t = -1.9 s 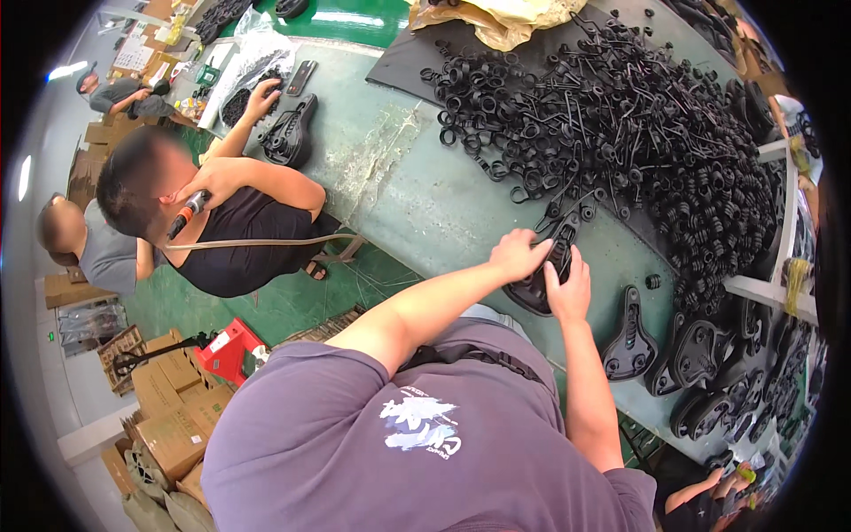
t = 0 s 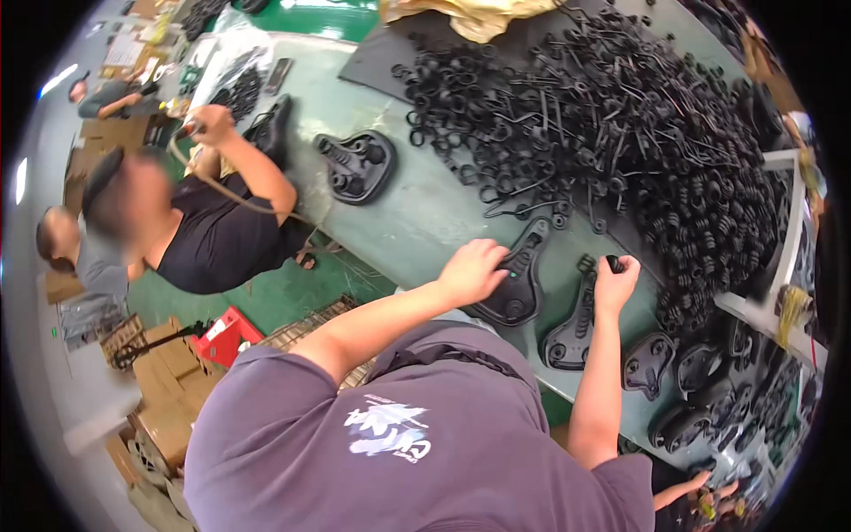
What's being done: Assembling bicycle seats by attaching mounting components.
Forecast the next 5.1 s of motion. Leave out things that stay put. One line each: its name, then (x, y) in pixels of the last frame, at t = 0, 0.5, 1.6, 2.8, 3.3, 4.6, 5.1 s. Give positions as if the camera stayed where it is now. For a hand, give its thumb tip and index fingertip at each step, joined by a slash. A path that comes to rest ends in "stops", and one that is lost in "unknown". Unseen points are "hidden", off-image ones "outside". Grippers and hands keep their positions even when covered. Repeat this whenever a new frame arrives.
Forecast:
black coil spring: (614, 265) (554, 271) (532, 315) (510, 311) stops
black wire saddle rail: hidden hidden hidden hidden (619, 303) (631, 259) (600, 261)
black double-ring bracket: hidden hidden hidden (445, 211) (457, 231) hidden hidden
left hand: (503, 276)/(501, 249) (480, 295)/(491, 271) (472, 297)/(489, 286) (437, 208)/(439, 202) (442, 251)/(439, 229) (437, 249)/(423, 222) (429, 205)/(417, 193)
right hand: (601, 260)/(617, 261) (540, 273)/(552, 262) (535, 324)/(535, 297) (526, 205)/(524, 193) (612, 301)/(620, 304) (619, 248)/(630, 247) (593, 260)/(599, 259)

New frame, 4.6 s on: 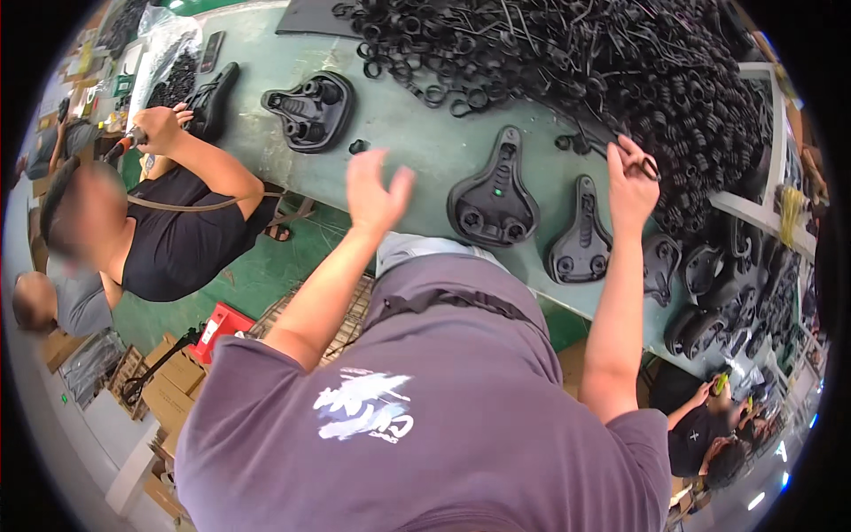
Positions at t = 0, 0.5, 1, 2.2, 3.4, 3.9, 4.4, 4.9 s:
black bicycle saddle: (493, 197) (493, 197) (493, 197) (482, 194) (501, 163) (468, 197) (322, 126) (317, 115)
black bicycle saddle: (581, 239) (581, 239) (581, 239) (581, 239) (581, 239) (571, 243) (500, 195) (477, 171)
black wire saddle rail: (625, 158) (595, 166) (613, 141) (579, 226) (504, 149) (471, 192) (316, 122) (309, 114)
left hand: (415, 179)/(394, 153) (396, 137)/(380, 127) (538, 103)/(527, 73) (442, 222)/(461, 199) (503, 172)/(487, 158) (445, 192)/(441, 178) (293, 160)/(308, 163) (458, 165)/(450, 146)
right hand: (611, 148)/(622, 146) (584, 165)/(589, 164) (584, 137)/(593, 136) (559, 221)/(586, 209) (489, 172)/(521, 153) (584, 216)/(601, 208) (517, 204)/(527, 198) (631, 125)/(664, 119)

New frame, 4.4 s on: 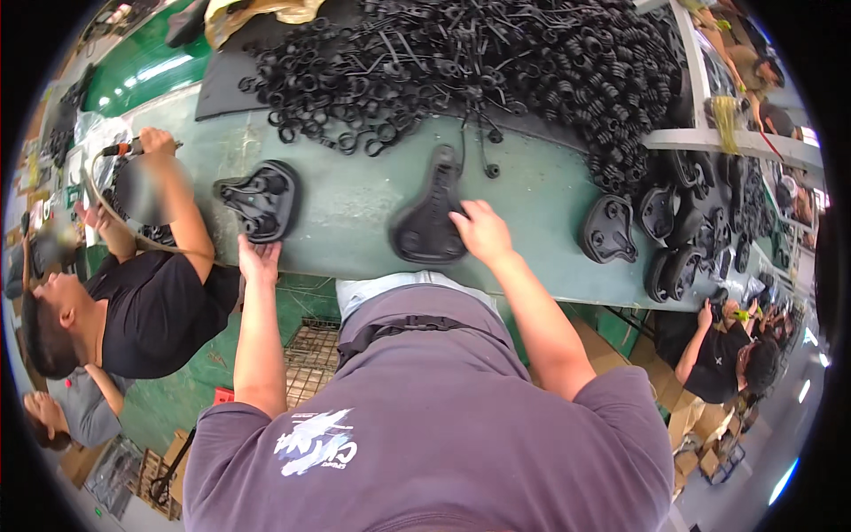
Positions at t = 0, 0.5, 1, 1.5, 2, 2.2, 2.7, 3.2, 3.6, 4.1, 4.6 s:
black bicycle saddle: (429, 215) (402, 202) (412, 205) stops
black coil spring: hidden hidden (554, 118) (474, 210) (534, 179) (432, 231) stops
black double-ring bracket: hidden hidden hidden hidden hidden hidden (366, 148) (372, 174) (409, 233) stops
black wire saddle rail: (475, 144) (475, 144) (475, 144) (475, 144) (475, 144) (475, 144) (470, 143) (472, 192) (484, 211) (490, 203) (459, 194)
left hand: (243, 238)/(258, 237) (387, 200)/(375, 184) (397, 200)/(386, 184) (400, 242)/(394, 225) (384, 246)/(380, 237) (386, 247)/(382, 237) (377, 162)/(358, 147) (367, 187)/(353, 170) (387, 245)/(389, 220) stops
right hand: (453, 217)/(462, 208) (539, 102)/(569, 84) (534, 122)/(557, 110) (466, 216)/(478, 195) (527, 190)/(536, 173) (441, 234)/(442, 220) (454, 187)/(458, 166) (483, 212)/(484, 205) (496, 255)/(501, 239) (491, 233)/(512, 212) (459, 177)/(450, 180)

